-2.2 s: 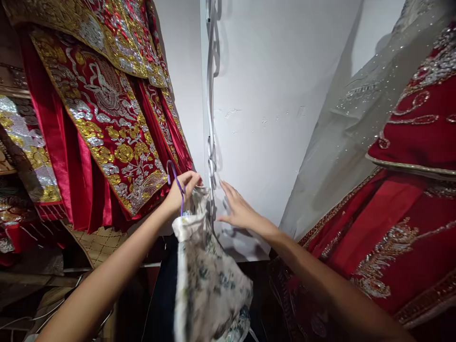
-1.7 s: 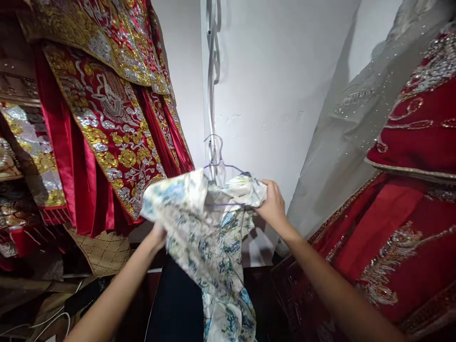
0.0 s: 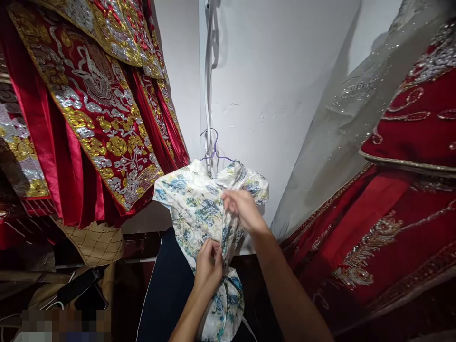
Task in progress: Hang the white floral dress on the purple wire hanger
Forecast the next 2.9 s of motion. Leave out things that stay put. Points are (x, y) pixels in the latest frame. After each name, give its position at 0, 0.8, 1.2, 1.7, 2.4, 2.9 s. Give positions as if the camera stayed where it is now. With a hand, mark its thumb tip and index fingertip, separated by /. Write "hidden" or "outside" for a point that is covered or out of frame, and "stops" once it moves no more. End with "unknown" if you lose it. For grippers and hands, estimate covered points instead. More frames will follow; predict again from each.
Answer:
white floral dress: (210, 233) (208, 235) (220, 254) (218, 286) (212, 252) (215, 252)
left hand: (221, 250)/(223, 254) (148, 170)/(165, 171) (183, 227)/(184, 229) (213, 229)/(214, 217) (176, 222)/(167, 227) (178, 195)/(173, 199)
right hand: (222, 192)/(221, 202) (218, 205)/(216, 213) (222, 230)/(221, 244) unknown

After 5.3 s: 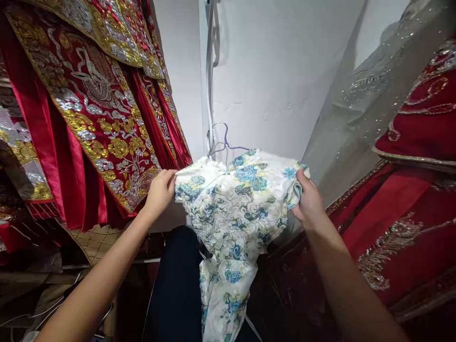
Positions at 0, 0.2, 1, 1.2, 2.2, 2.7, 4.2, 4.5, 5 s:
white floral dress: (232, 233) (235, 231) (191, 243) (207, 227) (203, 241) (218, 235) (209, 242) (218, 260) (224, 287)
purple wire hanger: (227, 154) (233, 140) (180, 179) (200, 152) (197, 170) stops
left hand: (176, 178)/(180, 175) (192, 166)/(189, 149) (186, 174)/(189, 163) (162, 198)/(175, 192) (185, 244)/(172, 236) (213, 245)/(217, 251) unknown
right hand: (298, 169)/(286, 169) (304, 183)/(295, 177) (222, 179)/(220, 161) (234, 163)/(235, 145) (217, 238)/(220, 253) (213, 185)/(210, 201) (222, 207)/(222, 215) (223, 233)/(224, 244) (225, 226)/(212, 242)

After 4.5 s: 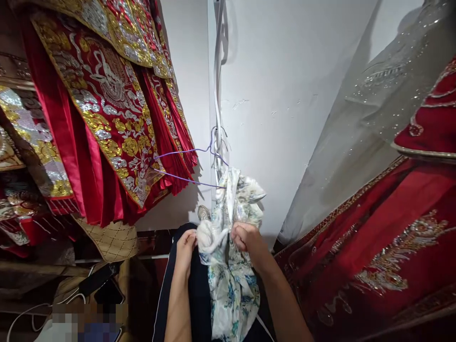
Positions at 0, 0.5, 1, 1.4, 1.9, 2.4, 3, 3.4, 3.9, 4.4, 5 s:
white floral dress: (228, 256) (237, 282) (237, 268) (225, 246) (223, 249) (225, 247) (222, 250) (235, 238) (235, 231) (231, 233) (209, 281)
purple wire hanger: (203, 166) (203, 166) (203, 166) (203, 166) (203, 166) (224, 170) (225, 169) (223, 160) (219, 154) (217, 157) (180, 188)
left hand: (197, 231)/(197, 232) (235, 243)/(241, 252) (227, 231)/(231, 234) (188, 240)/(180, 235) (181, 203)/(178, 204) (179, 198)/(178, 196) (188, 172)/(189, 165) (187, 171)/(191, 170) (177, 162)/(176, 160) (180, 173)/(177, 170) (193, 164)/(201, 179)
right hand: (233, 230)/(234, 241) (235, 223)/(223, 238) (233, 224)/(230, 218) (241, 173)/(239, 163) (248, 189)/(238, 184) (250, 195)/(238, 187) (246, 196)/(234, 186) (266, 175)/(263, 178) (265, 167)/(261, 173) (280, 166)/(265, 169) (229, 222)/(220, 193)

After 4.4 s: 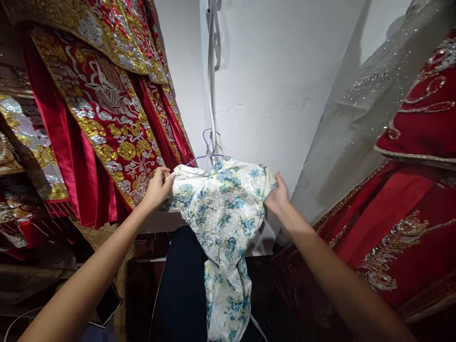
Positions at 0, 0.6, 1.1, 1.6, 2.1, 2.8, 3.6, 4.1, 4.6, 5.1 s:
white floral dress: (224, 233) (200, 280) (212, 235) (208, 235) (205, 236) (223, 236) (226, 230) (224, 237) (224, 239) (220, 239)
purple wire hanger: (209, 160) (169, 190) (220, 167) (210, 168) (214, 163) stops
left hand: (174, 175)/(172, 171) (186, 165)/(194, 180) unknown
right hand: (272, 167)/(258, 171) (220, 222)/(212, 194) (253, 189)/(256, 168) (241, 205)/(243, 189) (218, 222)/(218, 230) (217, 206)/(215, 215) (220, 165)/(218, 172) (224, 188)/(224, 196) (236, 233)/(236, 244) (234, 237)/(237, 251)

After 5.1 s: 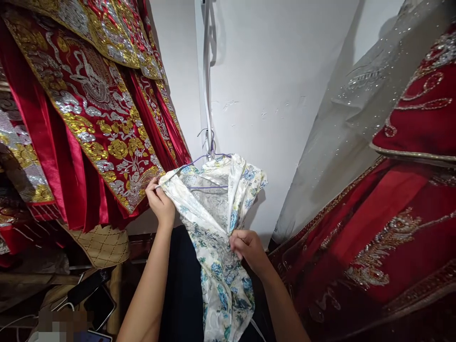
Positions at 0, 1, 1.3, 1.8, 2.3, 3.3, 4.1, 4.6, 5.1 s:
white floral dress: (217, 239) (222, 261) (226, 264) (214, 243) (219, 246) (227, 230) (233, 237) (188, 282) (211, 229)
purple wire hanger: (211, 171) (211, 171) (211, 171) (211, 171) (211, 171) (215, 160) (210, 156) (198, 216) (207, 157)
left hand: (160, 189)/(161, 186) (224, 199)/(228, 197) (218, 210)/(224, 218) (185, 206)/(176, 217) (169, 205)/(161, 215) (182, 162)/(184, 160) (211, 165)/(207, 152) (218, 173)/(238, 185) unknown
right hand: (231, 237)/(234, 252) (228, 204)/(217, 206) (226, 227)/(223, 218) (229, 183)/(228, 181) (249, 187)/(245, 187) unknown

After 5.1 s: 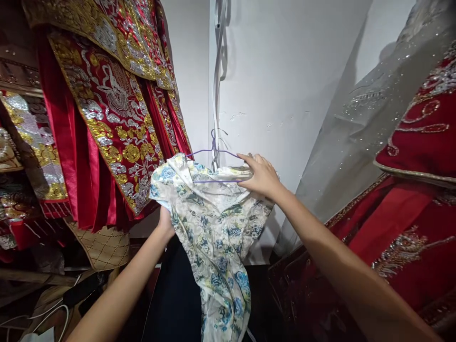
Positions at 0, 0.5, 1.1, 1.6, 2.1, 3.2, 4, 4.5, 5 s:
white floral dress: (214, 237) (217, 249) (207, 242) (220, 240) (222, 241) (225, 259) (217, 246) (210, 238) (227, 229)
purple wire hanger: (214, 166) (210, 179) (210, 179) (210, 179) (210, 179) (210, 179) (210, 179) (218, 176) (214, 168)
right hand: (238, 182)/(237, 157) (237, 228)/(233, 212) (219, 247)/(220, 263) (220, 195)/(217, 203) (213, 182)/(210, 191) (235, 213)/(218, 216) (233, 198)/(229, 199) (228, 206)/(222, 194) (265, 187)/(261, 191)

